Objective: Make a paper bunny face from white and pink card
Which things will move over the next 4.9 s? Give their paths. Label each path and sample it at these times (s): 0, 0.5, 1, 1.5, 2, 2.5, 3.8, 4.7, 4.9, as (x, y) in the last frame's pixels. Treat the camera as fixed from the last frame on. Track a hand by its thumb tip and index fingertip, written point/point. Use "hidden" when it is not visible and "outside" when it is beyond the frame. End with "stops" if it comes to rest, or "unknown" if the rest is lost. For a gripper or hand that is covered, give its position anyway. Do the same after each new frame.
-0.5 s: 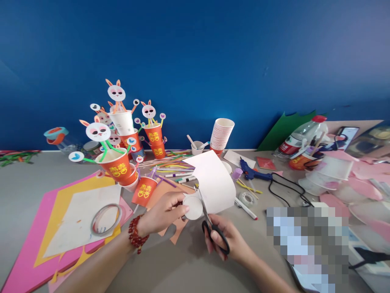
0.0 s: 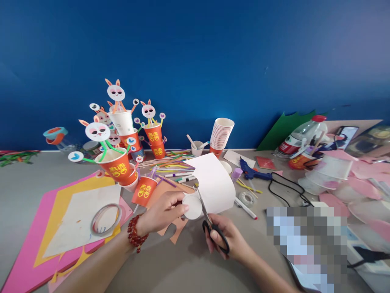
white card sheet with printed back: (214, 182) (212, 182) (212, 185) (211, 186) (213, 185) (214, 185) (205, 190) (201, 195) (207, 186)
left hand: (188, 206)/(183, 212) (187, 205)/(179, 211) (187, 204)/(180, 211) (186, 203)/(179, 210) (187, 202)/(180, 209) (185, 200)/(180, 208) (185, 200)/(180, 208) (186, 196)/(176, 206) (189, 200)/(177, 209)

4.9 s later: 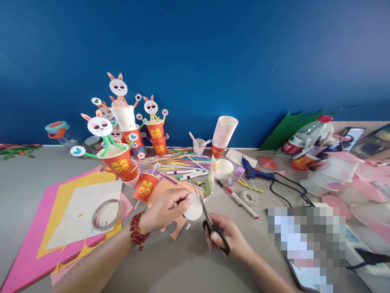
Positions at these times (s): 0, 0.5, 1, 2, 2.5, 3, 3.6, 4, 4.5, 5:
white card sheet with printed back: (209, 184) (213, 181) (211, 182) (211, 182) (207, 184) (207, 184) (211, 186) (216, 189) (217, 188) (189, 184)

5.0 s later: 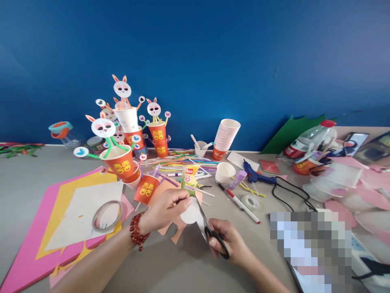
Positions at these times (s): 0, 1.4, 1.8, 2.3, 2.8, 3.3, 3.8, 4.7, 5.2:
left hand: (191, 199)/(180, 208) (198, 207)/(192, 215) (196, 207)/(190, 214) (195, 207)/(188, 214) (193, 208)/(188, 215) (193, 208)/(187, 215) (192, 206)/(187, 213) (195, 209)/(189, 216) (194, 208)/(190, 215)

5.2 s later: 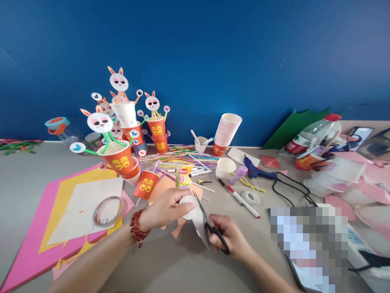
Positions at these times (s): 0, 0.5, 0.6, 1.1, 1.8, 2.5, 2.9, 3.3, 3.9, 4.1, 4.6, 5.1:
black-handled scissors: (209, 224) (208, 224) (208, 224) (210, 226) (209, 225) (210, 225) (222, 215) (230, 213) (254, 209) (256, 214) (257, 242) (250, 256)
white card sheet with printed back: (186, 186) (184, 185) (184, 185) (184, 186) (183, 185) (183, 184) (198, 213) (198, 195) (200, 204) (189, 244) (205, 251) (197, 276)
white card circle: (188, 207) (187, 206) (187, 206) (189, 209) (187, 206) (188, 206) (188, 205) (189, 199) (182, 206) (160, 207) (167, 207) (203, 229)
left hand: (193, 203)/(190, 211) (193, 202)/(189, 209) (192, 202)/(189, 209) (194, 206)/(192, 213) (194, 203)/(188, 211) (194, 203)/(190, 211) (194, 201)/(186, 209) (189, 196)/(190, 204) (190, 209)/(194, 212) (166, 206)/(169, 217) (173, 205)/(180, 204) (204, 236)/(197, 241)
right hand: (210, 238)/(215, 237) (210, 238)/(216, 236) (210, 238)/(216, 236) (209, 240)/(215, 237) (209, 239)/(216, 236) (210, 238)/(217, 237) (218, 221)/(215, 226) (218, 206)/(211, 204) (228, 201)/(224, 194) (229, 201)/(229, 191) (233, 230)/(238, 219) (222, 220)/(224, 204)

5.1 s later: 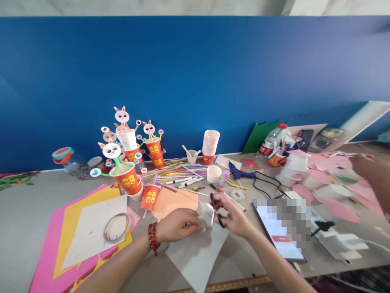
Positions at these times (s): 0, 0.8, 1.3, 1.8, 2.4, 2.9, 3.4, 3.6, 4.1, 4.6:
black-handled scissors: (215, 210) (210, 205) (209, 194) (210, 194) (202, 195) (201, 196) (199, 191) stops
white card sheet with printed back: (198, 251) (199, 227) (201, 215) (199, 204) (198, 202) (198, 203) (201, 198) stops
white card circle: (200, 223) hidden hidden (186, 209) (179, 212) (181, 213) (183, 211) (184, 213) (189, 213) (182, 218)
left hand: (201, 227)/(197, 234) (182, 228)/(186, 231) (189, 219)/(190, 225) (188, 206)/(190, 211) (182, 208)/(181, 207) (182, 206)/(181, 207) (184, 203)/(182, 208) (186, 207)/(184, 208) (159, 202)/(159, 213) (181, 213)/(182, 210)
right hand: (213, 213)/(213, 202) (220, 221)/(214, 211) (221, 211)/(217, 199) (213, 207)/(216, 199) (215, 209)/(216, 206) (212, 209)/(216, 206) (197, 209)/(200, 211) (191, 211)/(194, 215) (195, 210)/(199, 214) (190, 215)/(193, 217)

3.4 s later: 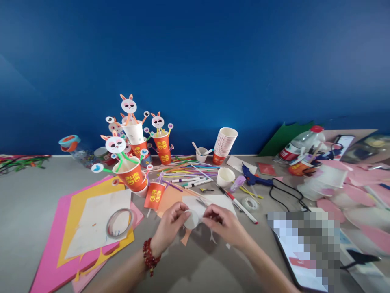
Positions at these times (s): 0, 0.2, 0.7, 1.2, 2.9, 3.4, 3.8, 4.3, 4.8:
white card circle: (191, 219) (190, 220) (197, 221) (189, 227) (195, 203) (210, 179) (195, 202) (189, 218) (190, 209)
left hand: (192, 210)/(189, 214) (195, 215)/(191, 214) (165, 206)/(164, 218) (189, 222)/(190, 217) (205, 243)/(207, 208) (184, 206)/(192, 188) (191, 205)/(193, 203) (186, 219)/(181, 224) (184, 228)/(190, 220)
right hand: (206, 218)/(209, 220) (198, 219)/(202, 224) (203, 219)/(208, 223) (198, 224)/(201, 227) (198, 205)/(193, 200) (211, 183)/(212, 184) (197, 206)/(200, 211) (196, 216)/(195, 212) (196, 208)/(192, 205)

